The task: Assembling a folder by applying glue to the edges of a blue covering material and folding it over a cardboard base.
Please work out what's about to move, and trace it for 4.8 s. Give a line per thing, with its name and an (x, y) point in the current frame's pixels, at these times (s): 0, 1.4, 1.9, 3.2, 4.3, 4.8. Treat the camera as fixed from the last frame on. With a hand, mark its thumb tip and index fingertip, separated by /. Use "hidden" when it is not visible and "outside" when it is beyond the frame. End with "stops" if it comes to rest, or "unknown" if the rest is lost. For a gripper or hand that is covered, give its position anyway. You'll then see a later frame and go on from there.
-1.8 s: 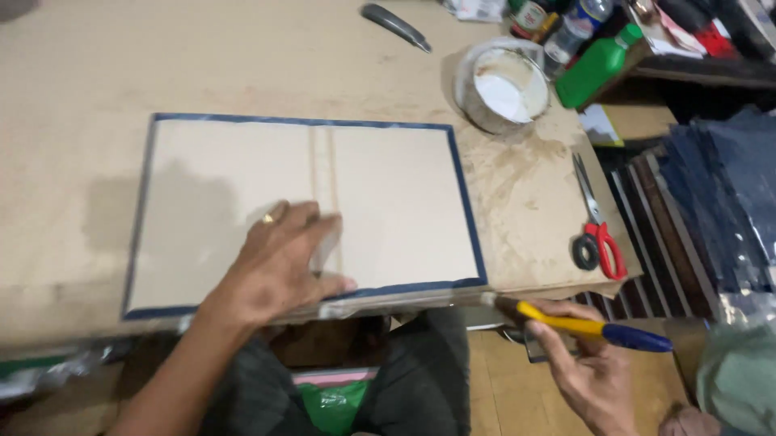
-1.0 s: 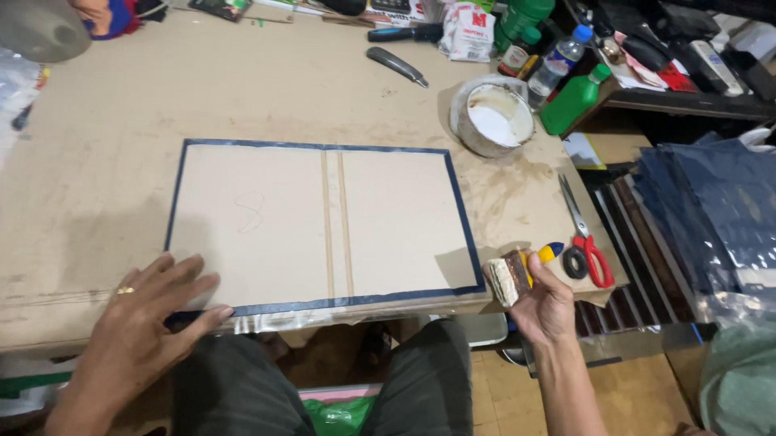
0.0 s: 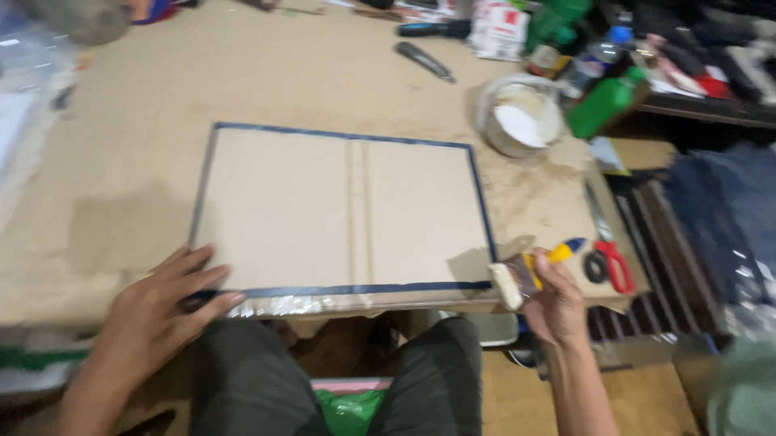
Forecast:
yellow and blue handled glue brush: (535, 266) (511, 329) (523, 319) (435, 320) (527, 309) (360, 404)
left hand: (231, 307)/(226, 273) (424, 278)/(409, 237) (420, 277)/(406, 239) (355, 268)/(374, 217) (359, 266)/(375, 214) (359, 267)/(365, 209)
right hand: (539, 261)/(534, 253) (529, 321)/(491, 330) (497, 326)/(493, 308) (419, 335)/(410, 318) (510, 335)/(499, 318) (366, 392)/(356, 381)

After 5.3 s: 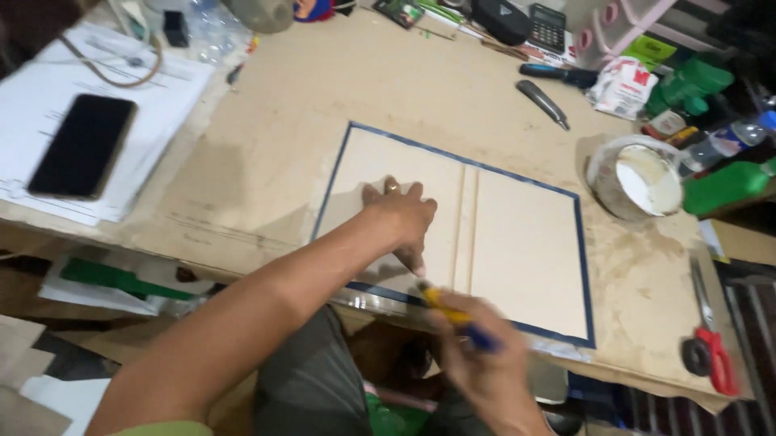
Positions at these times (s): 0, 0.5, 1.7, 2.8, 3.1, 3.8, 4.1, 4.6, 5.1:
yellow and blue handled glue brush: (451, 315) (305, 411) (343, 283) (406, 380) (437, 381) (507, 383) (531, 393) (616, 365) outside
left hand: (423, 276)/(425, 217) (387, 260)/(397, 211) (379, 258)/(386, 203) (428, 261)/(398, 187) (441, 271)/(397, 175) (448, 273)/(483, 271) (498, 296)/(483, 266) (518, 308)/(484, 258) (516, 306)/(486, 264)
right hand: (419, 345)/(423, 330) (322, 410)/(313, 401) (345, 303)/(347, 276) (426, 369)/(412, 349) (451, 374)/(431, 362) (523, 392)/(495, 374) (533, 400)/(519, 372) (617, 383)/(601, 371) outside/(525, 430)

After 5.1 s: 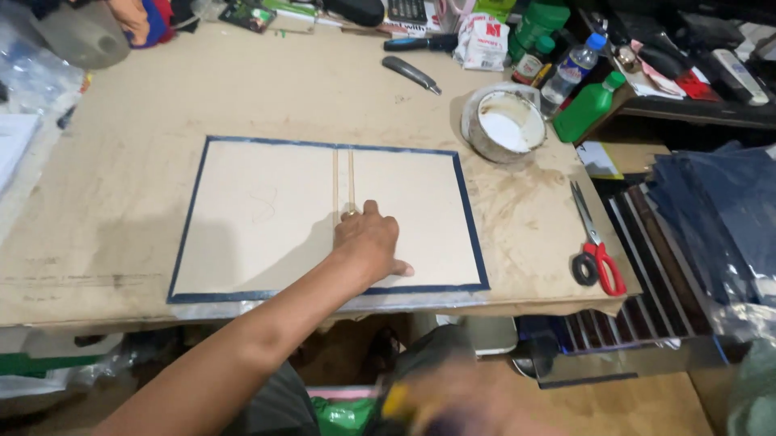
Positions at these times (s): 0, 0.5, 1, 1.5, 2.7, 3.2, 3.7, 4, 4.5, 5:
yellow and blue handled glue brush: (412, 406) (548, 176) stops
left hand: (413, 275)/(381, 243) (385, 321)/(385, 296) (386, 289)/(380, 288) (389, 247)/(393, 223) (456, 174)/(456, 156) (444, 183)/(445, 158) (370, 177)/(351, 143) (364, 176)/(348, 146) (355, 168)/(349, 145) (296, 183)/(273, 141)
right hand: (450, 400)/(429, 390) (551, 170)/(541, 171) (493, 275)/(499, 238) (437, 288)/(436, 239) (442, 239)/(439, 217) (427, 236)/(424, 215) (368, 250)/(374, 223) (384, 219)/(385, 203) (349, 227)/(353, 206) (299, 252)/(303, 221)

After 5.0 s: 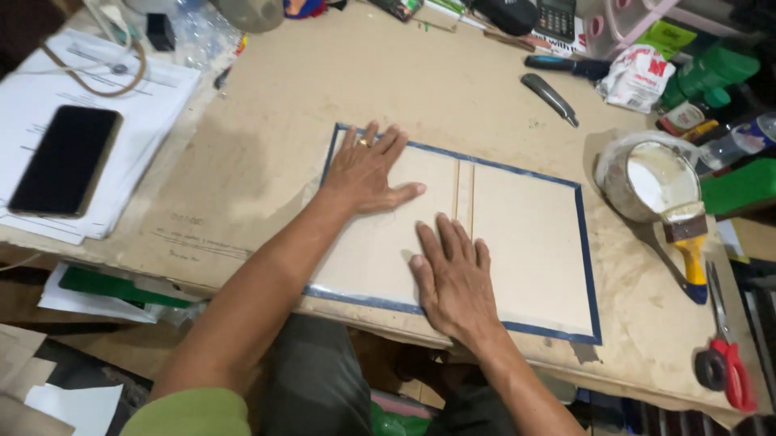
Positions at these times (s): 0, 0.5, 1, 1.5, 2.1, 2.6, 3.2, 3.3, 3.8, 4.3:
left hand: (423, 190)/(405, 138) (414, 190)/(387, 136) (399, 187)/(382, 137) (391, 176)/(381, 139) (390, 166)/(385, 139) (397, 155)/(384, 145) (396, 162)/(384, 143) (394, 168)/(382, 148) (444, 315)/(417, 245) (449, 307)/(421, 242)
right hand: (414, 263)/(417, 229) (384, 294)/(383, 250) (363, 287)/(368, 242) (333, 278)/(345, 226) (295, 283)/(334, 218) (297, 252)/(307, 215) (351, 257)/(360, 220) (361, 234)/(367, 207) (470, 314)/(494, 271) (465, 297)/(489, 256)

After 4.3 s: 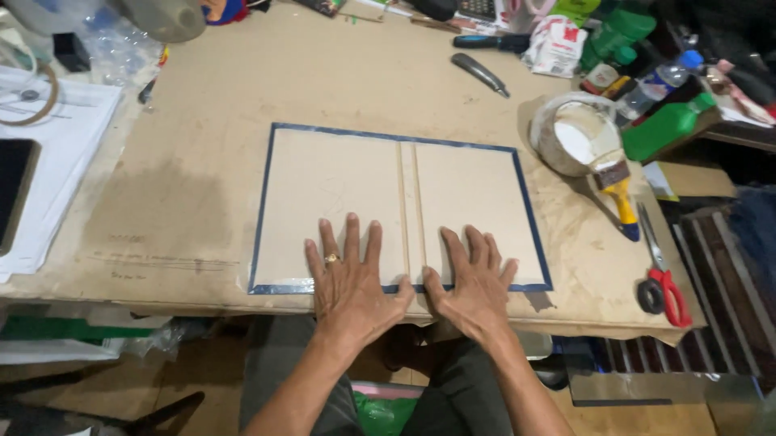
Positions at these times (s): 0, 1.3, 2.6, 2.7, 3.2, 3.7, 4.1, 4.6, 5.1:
blue-edged cardboard folder cover: (403, 208) (396, 221) (387, 237) (399, 207) (406, 197) (418, 184) stops
left hand: (407, 285)/(374, 228) (451, 280)/(442, 224) (261, 278)/(259, 290) (289, 281)/(294, 282) (357, 350)/(294, 272) (370, 326)/(326, 251) (364, 317)/(337, 249) (400, 315)/(328, 227) (396, 324)/(359, 232)
right hand: (424, 274)/(442, 232) (464, 267)/(441, 229) (459, 317)/(457, 329) (484, 272)/(479, 269) (503, 267)/(514, 278) (481, 275)/(508, 253) (484, 280)/(500, 249) (487, 254)/(509, 240) (474, 261)/(487, 230)

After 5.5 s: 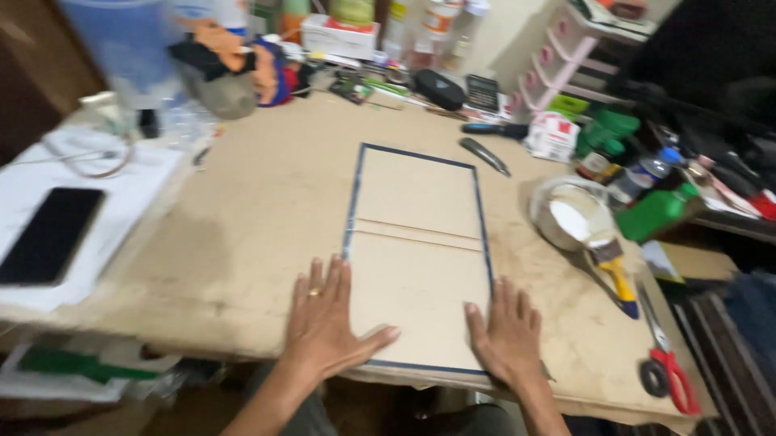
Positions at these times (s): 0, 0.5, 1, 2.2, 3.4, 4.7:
blue-edged cardboard folder cover: (418, 246) (418, 247) (413, 253) (421, 254) (421, 241) (439, 326)
left hand: (397, 328)/(344, 261) (389, 285)/(354, 228) (388, 258)/(364, 214) (393, 193)/(373, 156) (458, 407)/(470, 369) (353, 274)/(359, 258)
right hand: (469, 303)/(497, 279) (473, 297)/(487, 272) (450, 257)/(464, 238) (476, 194)/(481, 178) (511, 285)/(521, 270) (541, 312)/(519, 313)

